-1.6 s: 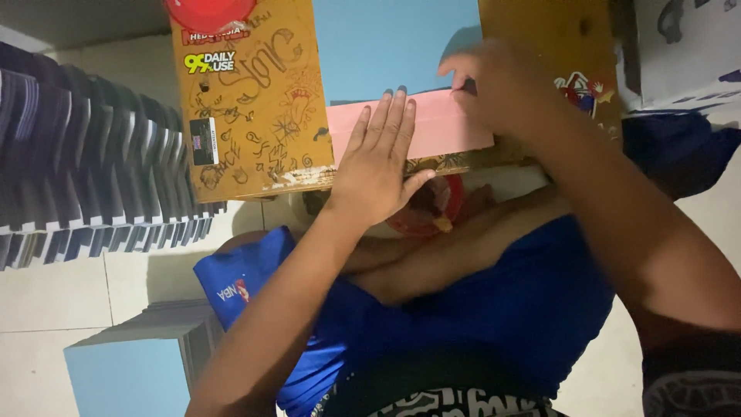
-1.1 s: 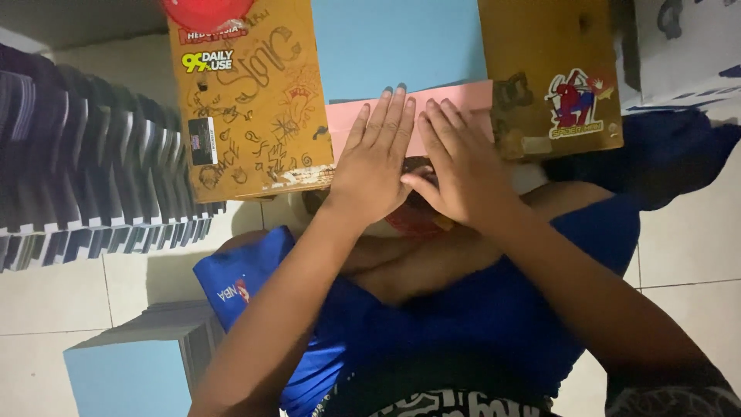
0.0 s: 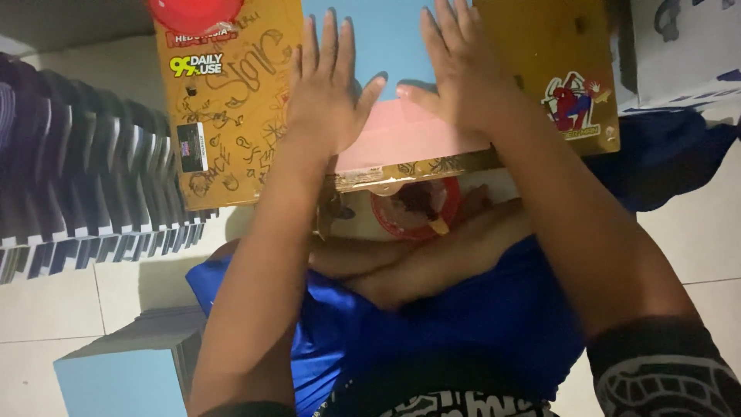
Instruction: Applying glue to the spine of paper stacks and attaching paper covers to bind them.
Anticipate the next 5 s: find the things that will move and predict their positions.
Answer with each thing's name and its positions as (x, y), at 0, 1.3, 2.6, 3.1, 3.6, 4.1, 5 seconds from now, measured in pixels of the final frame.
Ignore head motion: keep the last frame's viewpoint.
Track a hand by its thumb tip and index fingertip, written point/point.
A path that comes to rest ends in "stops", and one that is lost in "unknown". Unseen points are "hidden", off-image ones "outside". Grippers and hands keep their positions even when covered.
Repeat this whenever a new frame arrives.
left hand: (383, 76)/(345, 20) (370, 57)/(340, 10) (328, 138)/(308, 92) (333, 140)/(309, 89) (306, 130)/(298, 83) (282, 129)/(281, 83) (313, 145)/(306, 99)
right hand: (402, 89)/(423, 12) (386, 93)/(398, 10) (473, 113)/(486, 70) (469, 118)/(489, 63) (390, 123)/(369, 85) (325, 134)/(299, 93) (521, 112)/(539, 62)

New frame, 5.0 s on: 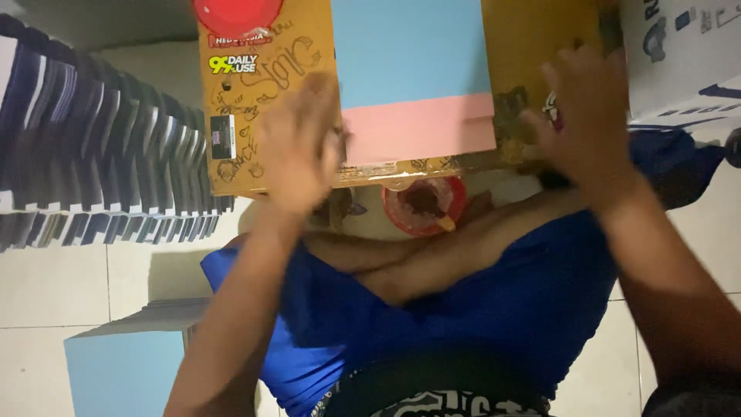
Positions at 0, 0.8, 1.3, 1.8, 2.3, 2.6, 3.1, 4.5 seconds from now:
left hand: (337, 133)/(335, 91) (403, 190)/(374, 129) (369, 169)/(348, 118) (379, 158)/(365, 108) (428, 149)/(413, 93) (435, 149)/(420, 91) (427, 144)/(410, 81) (388, 136)/(379, 73)
right hand: (525, 116)/(541, 71) (431, 174)/(447, 109) (457, 153)/(480, 97) (461, 149)/(465, 99) (432, 141)/(441, 86) (435, 139)/(441, 88) (438, 134)/(441, 90) (463, 124)/(470, 73)

